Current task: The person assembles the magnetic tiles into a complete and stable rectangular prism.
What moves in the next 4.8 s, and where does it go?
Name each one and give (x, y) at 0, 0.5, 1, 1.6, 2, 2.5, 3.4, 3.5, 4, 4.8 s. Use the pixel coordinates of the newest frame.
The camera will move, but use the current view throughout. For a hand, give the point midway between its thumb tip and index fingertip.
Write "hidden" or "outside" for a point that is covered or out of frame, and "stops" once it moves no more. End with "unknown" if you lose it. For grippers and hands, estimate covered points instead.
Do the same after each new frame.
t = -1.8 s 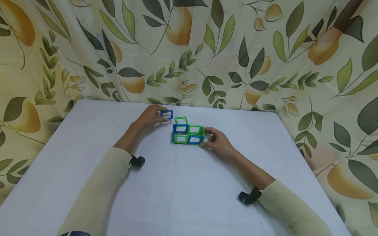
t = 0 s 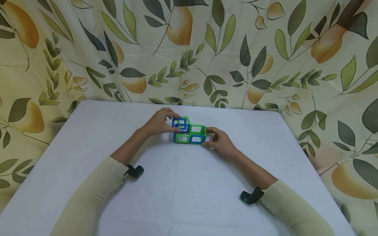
left hand: (188, 125) (191, 128) (191, 130) (192, 124) (185, 115) (183, 117) (187, 121) (187, 121) (186, 119) (190, 114)

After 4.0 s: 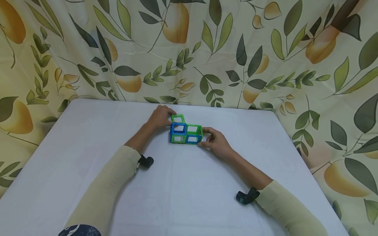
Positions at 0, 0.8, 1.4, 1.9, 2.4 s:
green square magnetic tile: (178, 119) (180, 113) (187, 117) (192, 121) hidden
left hand: (182, 119) (186, 114) (192, 117) (197, 122) unknown

